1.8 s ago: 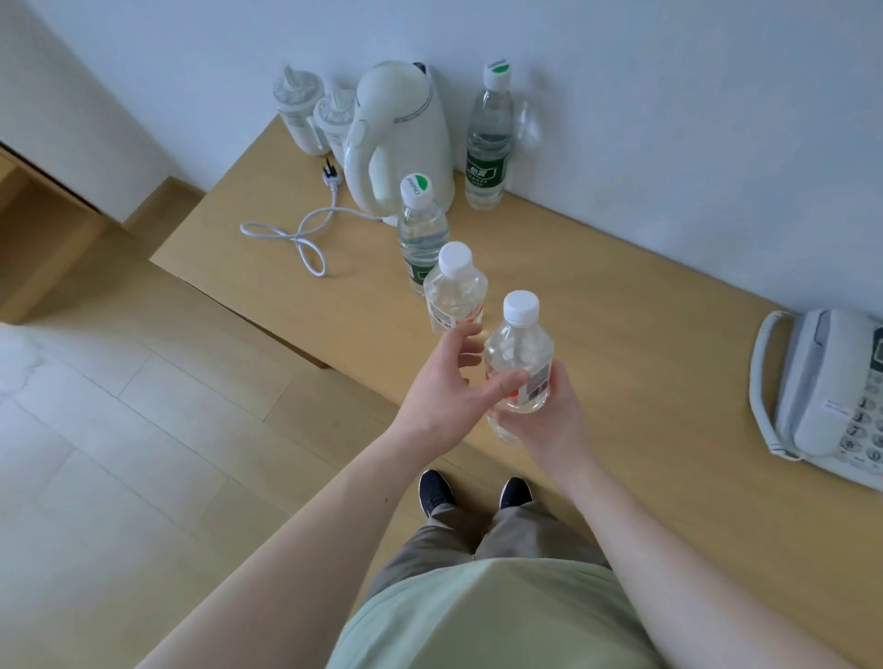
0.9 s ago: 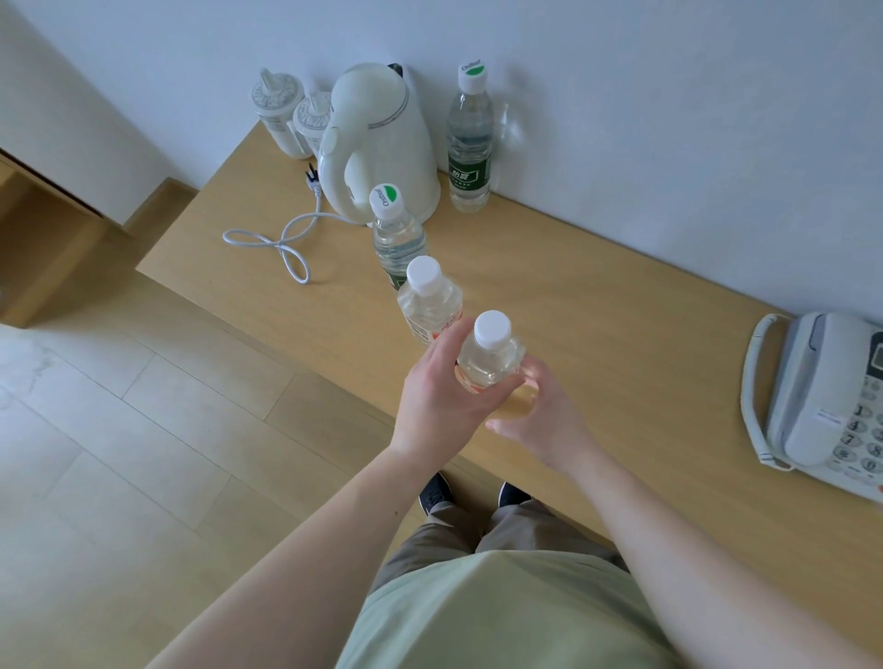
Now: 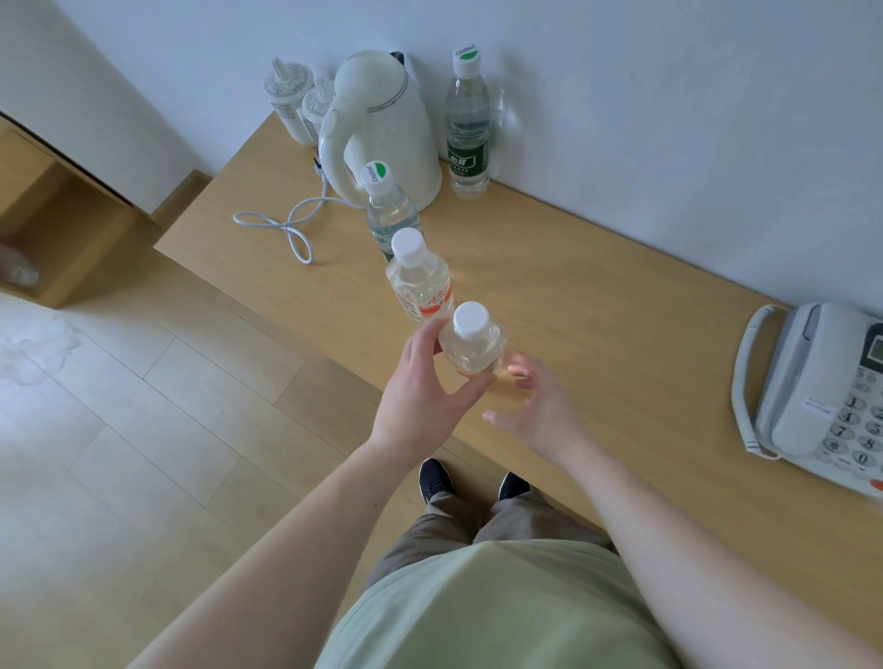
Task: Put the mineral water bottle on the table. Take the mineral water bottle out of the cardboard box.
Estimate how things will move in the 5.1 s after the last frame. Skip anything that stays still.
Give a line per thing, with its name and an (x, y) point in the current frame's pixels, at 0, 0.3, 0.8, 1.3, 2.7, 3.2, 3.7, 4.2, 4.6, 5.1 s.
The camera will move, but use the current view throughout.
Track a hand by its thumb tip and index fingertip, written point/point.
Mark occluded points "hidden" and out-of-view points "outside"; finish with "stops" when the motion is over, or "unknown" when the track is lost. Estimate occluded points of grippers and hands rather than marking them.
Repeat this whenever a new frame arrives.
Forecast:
left hand: (490, 377)/(448, 320) (448, 396)/(445, 379) (459, 453)/(451, 445) (456, 497)/(454, 491) outside outside outside outside unknown
right hand: (484, 414)/(507, 355) (490, 412)/(509, 376) (513, 441)/(521, 426) (538, 517)/(547, 503) outside outside outside outside unknown

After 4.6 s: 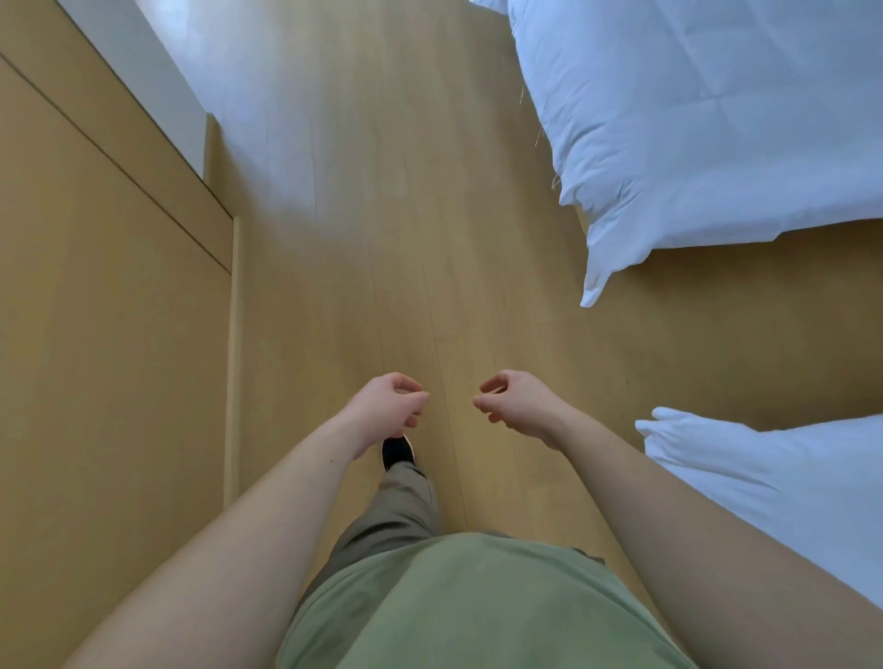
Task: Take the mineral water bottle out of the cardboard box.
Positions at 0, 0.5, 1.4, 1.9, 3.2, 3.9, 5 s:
left hand: (425, 391)/(423, 390) (378, 258)/(379, 263) (413, 42)/(412, 54) outside outside outside outside
right hand: (475, 399)/(481, 390) (429, 255)/(437, 260) (439, 51)/(442, 61) outside outside outside outside

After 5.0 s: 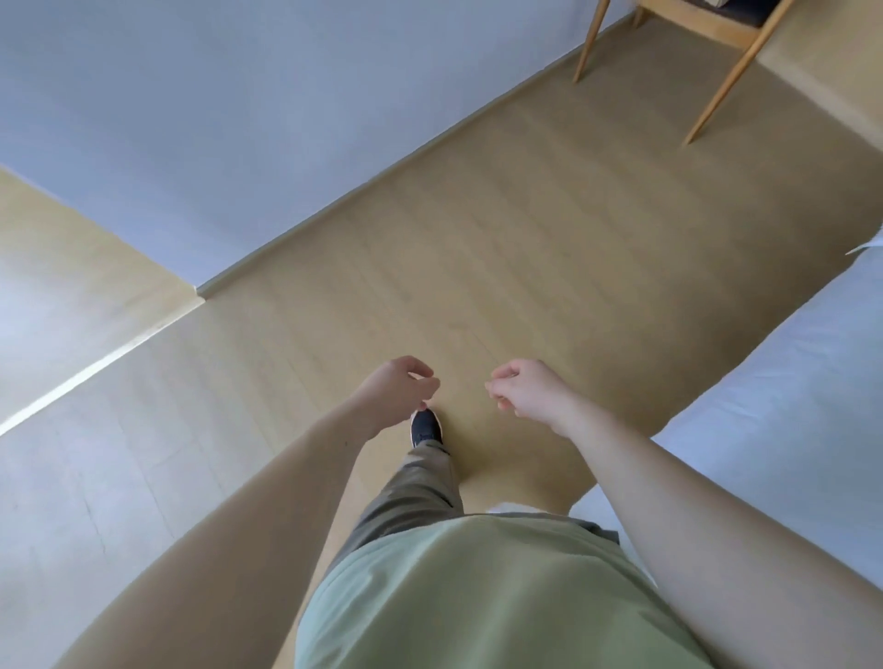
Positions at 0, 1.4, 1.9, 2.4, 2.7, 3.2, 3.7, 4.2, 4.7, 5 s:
left hand: (434, 383)/(433, 379) (575, 21)/(575, 28) outside outside outside outside outside outside outside outside
right hand: (488, 384)/(490, 384) (616, 46)/(612, 64) outside outside outside outside outside outside outside outside

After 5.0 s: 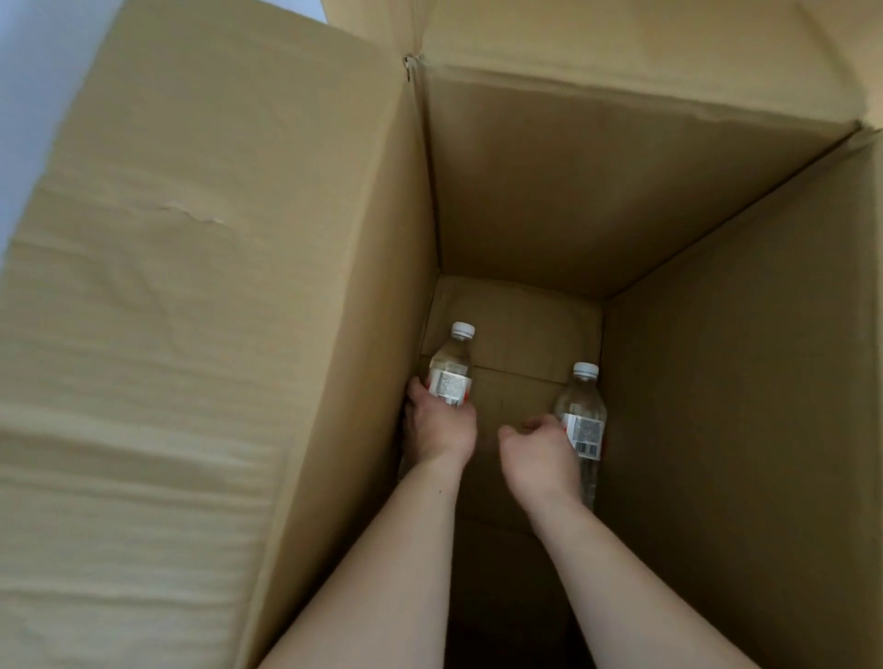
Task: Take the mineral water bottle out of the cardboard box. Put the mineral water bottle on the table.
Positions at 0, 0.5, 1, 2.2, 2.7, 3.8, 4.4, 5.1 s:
clear water bottle with red label: (447, 385) (449, 390) (465, 419) outside hidden hidden hidden hidden
left hand: (466, 401)/(412, 377) (471, 402)/(427, 386) (485, 452)/(437, 419) outside unknown
right hand: (504, 423)/(524, 415) (495, 427)/(517, 425) (516, 466)/(533, 456) outside outside unknown

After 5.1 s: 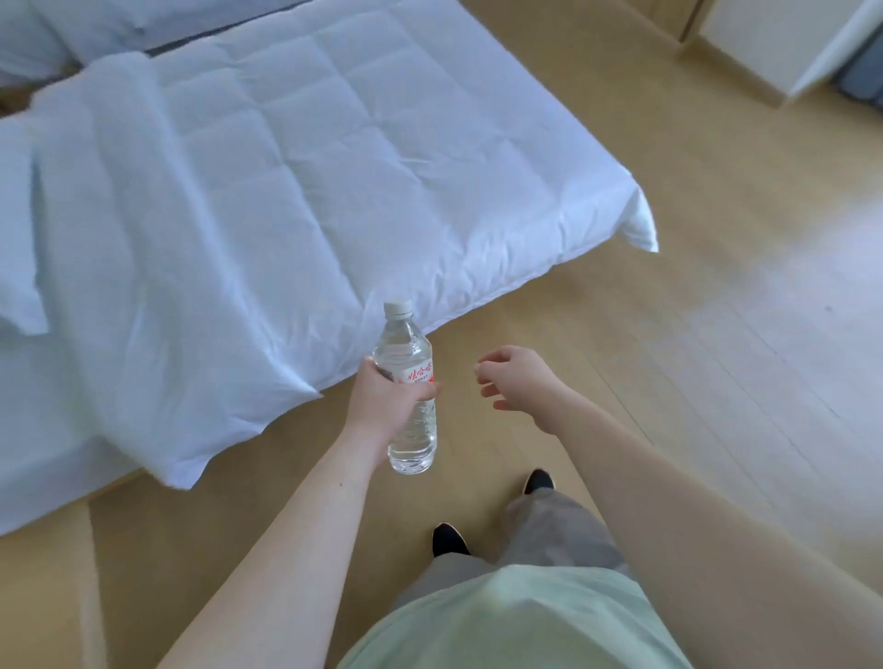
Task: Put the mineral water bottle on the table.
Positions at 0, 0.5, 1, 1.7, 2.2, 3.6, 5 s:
clear water bottle with red label: (407, 386) (550, 286) (648, 200) (693, 89) (743, 26) outside outside
left hand: (441, 388)/(410, 368) (582, 292)/(547, 272) (684, 204)/(645, 197) (723, 87)/(692, 91) (771, 25)/(741, 26) outside outside
right hand: (480, 367)/(478, 367) (622, 299)/(615, 301) (712, 217)/(703, 222) (753, 94)/(743, 102) (794, 38)/(787, 43) outside outside

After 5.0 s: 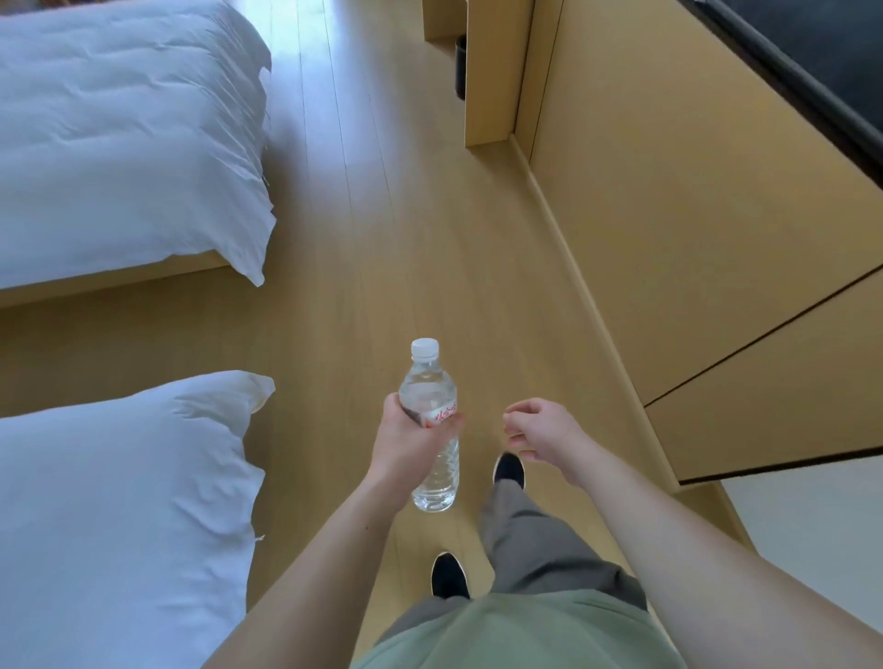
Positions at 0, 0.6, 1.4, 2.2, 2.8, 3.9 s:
clear water bottle with red label: (430, 425) (452, 226) (402, 91) (385, 7) outside outside
left hand: (464, 420)/(430, 401) (478, 219)/(447, 215) (421, 81)/(399, 84) (400, 2)/(382, 3) outside outside
right hand: (507, 421)/(504, 418) (499, 237)/(495, 242) (451, 106)/(449, 112) (421, 20)/(419, 25) outside outside

